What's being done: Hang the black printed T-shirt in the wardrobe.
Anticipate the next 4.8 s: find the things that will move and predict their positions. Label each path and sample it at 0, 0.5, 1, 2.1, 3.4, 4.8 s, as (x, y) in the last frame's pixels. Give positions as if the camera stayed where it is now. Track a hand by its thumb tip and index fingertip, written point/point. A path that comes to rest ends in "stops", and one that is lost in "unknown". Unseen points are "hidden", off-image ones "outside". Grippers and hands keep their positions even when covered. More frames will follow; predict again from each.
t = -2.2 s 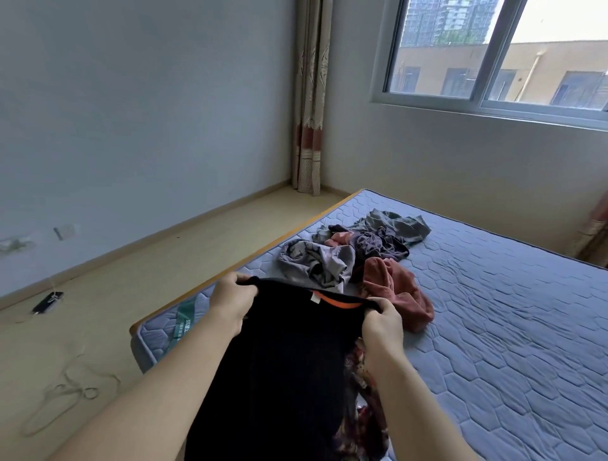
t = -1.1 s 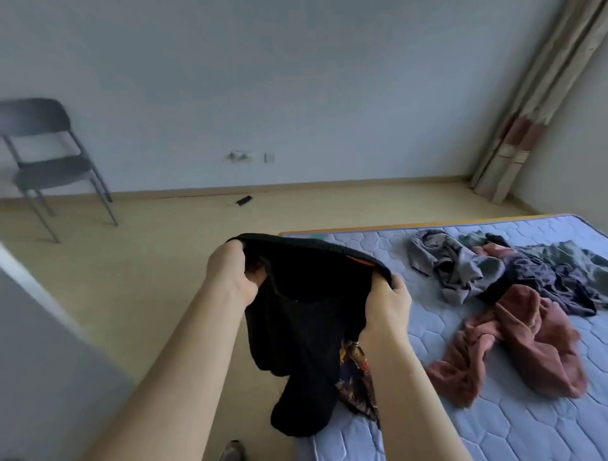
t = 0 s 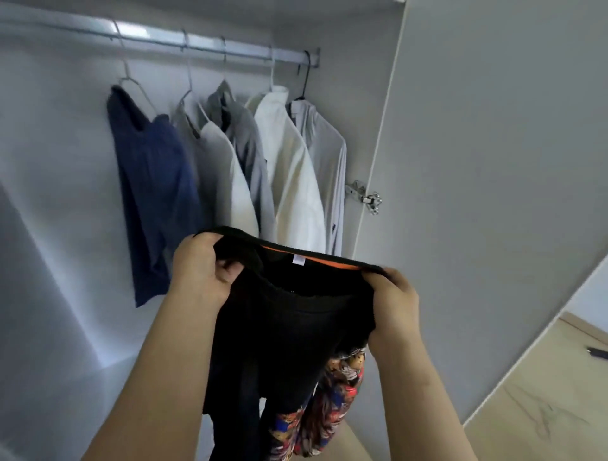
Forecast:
black printed T-shirt: (285, 342) (157, 316) (96, 302) outside (84, 287) (230, 325)
purple hanger: hidden outside outside outside (47, 144) (209, 262)
left hand: (227, 237)/(228, 228) (51, 248)/(50, 228) outside outside outside/(2, 192) (204, 247)/(212, 241)
right hand: (360, 276)/(358, 267) (222, 246)/(219, 234) (130, 238)/(126, 238) outside (87, 180)/(86, 188) (210, 251)/(218, 243)

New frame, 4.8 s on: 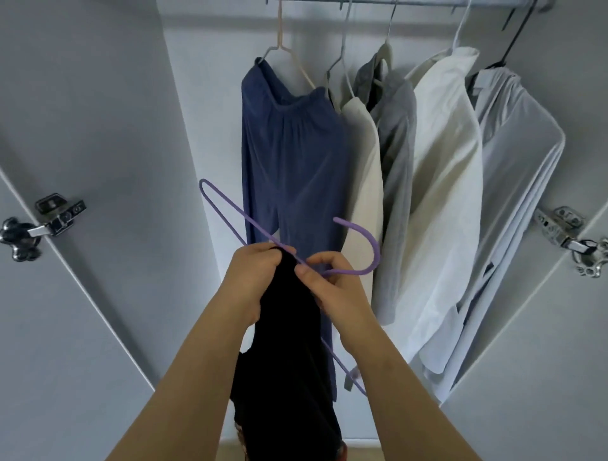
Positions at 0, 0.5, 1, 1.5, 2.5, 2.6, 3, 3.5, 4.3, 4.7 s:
black printed T-shirt: (287, 366) (282, 350) (279, 352) (265, 347) (207, 353) (219, 358) (242, 343) (244, 353) (197, 333) (218, 345)
purple hanger: (295, 271) (311, 268) (292, 264) (296, 271) (283, 299) (283, 304) (309, 290) (318, 220) (217, 201) (204, 220)
left hand: (290, 255)/(301, 249) (278, 248)/(285, 234) (250, 271)/(262, 270) (232, 230)/(238, 238) (255, 243)/(257, 244) (272, 248)/(273, 252) (273, 264)/(267, 262) (269, 228)/(257, 227) (162, 217)/(161, 205) (156, 246)/(163, 229)
right hand: (292, 264)/(304, 256) (304, 282)/(305, 281) (298, 272)/(294, 272) (314, 263)/(308, 270) (277, 269)/(281, 294) (273, 275)/(277, 299) (308, 264)/(304, 280) (283, 256)/(299, 243) (317, 282)/(334, 267) (332, 257)/(354, 216)

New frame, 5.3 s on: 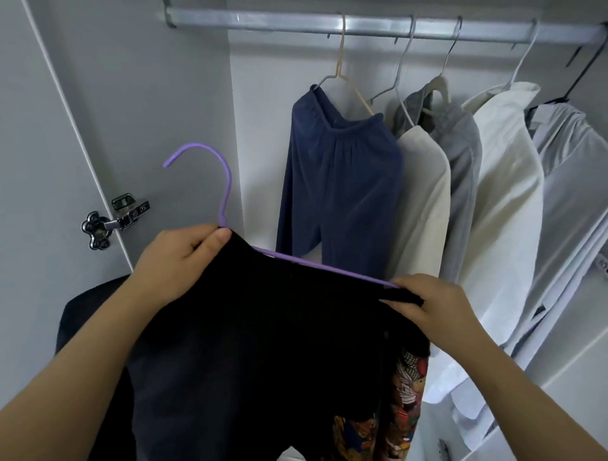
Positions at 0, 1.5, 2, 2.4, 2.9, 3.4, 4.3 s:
black printed T-shirt: (257, 356) (302, 376) (284, 368) (271, 362) (284, 308) (271, 184) (234, 173)
purple hanger: (233, 238) (343, 268) (282, 247) (277, 241) (272, 182) (267, 54) (234, 68)
left hand: (233, 231)/(238, 251) (259, 263)/(253, 277) (248, 253)/(249, 246) (241, 241)/(241, 225) (240, 204)/(232, 183) (242, 134)/(246, 135) (228, 129)/(234, 124)
right hand: (376, 298)/(381, 290) (361, 275)/(383, 286) (385, 285)/(379, 251) (368, 282)/(391, 302) (321, 232)/(309, 254) (287, 100)/(280, 111) (253, 112)/(254, 126)

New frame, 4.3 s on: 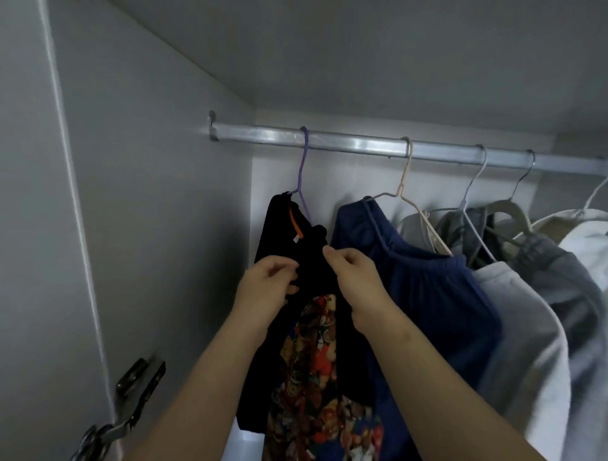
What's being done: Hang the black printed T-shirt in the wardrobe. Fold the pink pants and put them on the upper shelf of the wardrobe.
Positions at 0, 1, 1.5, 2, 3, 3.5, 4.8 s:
black printed T-shirt: (309, 333) outside hidden hidden hidden hidden hidden

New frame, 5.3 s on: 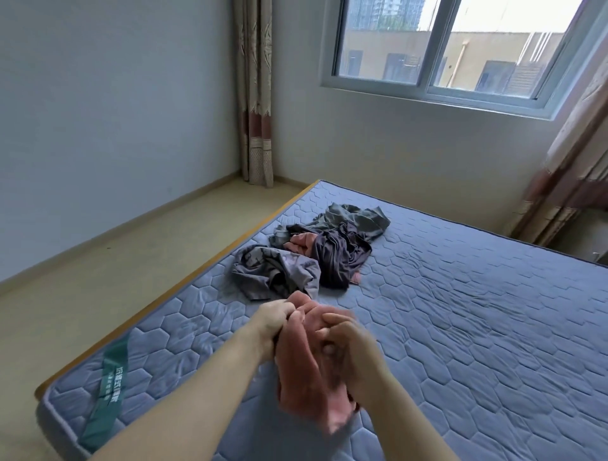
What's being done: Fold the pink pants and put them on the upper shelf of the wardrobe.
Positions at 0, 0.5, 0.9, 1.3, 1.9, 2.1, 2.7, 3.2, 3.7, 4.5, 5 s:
pink fleece pants: (312, 361) (284, 352) (310, 351) (284, 325) (293, 329) (300, 345) (277, 332) (278, 328) (266, 289) (246, 194) (229, 221)
left hand: (293, 322)/(304, 318) (256, 291)/(281, 280) (314, 328)/(302, 255) (255, 245)/(261, 242) (286, 296)/(270, 219) (295, 271)/(283, 251) (270, 285)/(258, 254) (282, 249)/(284, 238) (246, 173)/(228, 130) outside (102, 99)/(78, 71)
right hand: (319, 333)/(312, 326) (331, 321)/(321, 317) (313, 266)/(307, 263) (298, 305)/(297, 279) (304, 269)/(306, 273) (294, 274)/(295, 269) (318, 276)/(327, 266) (294, 283)/(298, 264) (279, 190)/(288, 192) (310, 128)/(311, 108) (325, 118)/(330, 108)

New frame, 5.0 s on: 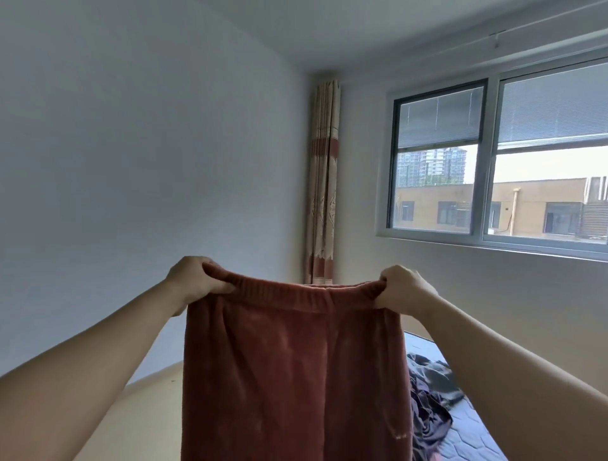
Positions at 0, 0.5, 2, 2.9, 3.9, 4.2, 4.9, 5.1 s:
pink fleece pants: (296, 375) (298, 385) (292, 385) (306, 401) (308, 390) (304, 374) (309, 260) (302, 274)
left hand: (236, 293)/(228, 277) (225, 282)/(244, 290) (221, 284)/(220, 274) (315, 287)/(318, 282) (300, 314)/(289, 284) (265, 283)/(280, 270) (250, 104)/(259, 106) (242, 127)/(251, 138)
right hand: (377, 300)/(381, 294) (359, 286)/(360, 263) (373, 296)/(377, 291) (324, 272)/(321, 275) (322, 289)/(335, 249) (314, 292)/(316, 286) (318, 110)/(322, 121) (324, 148)/(319, 157)

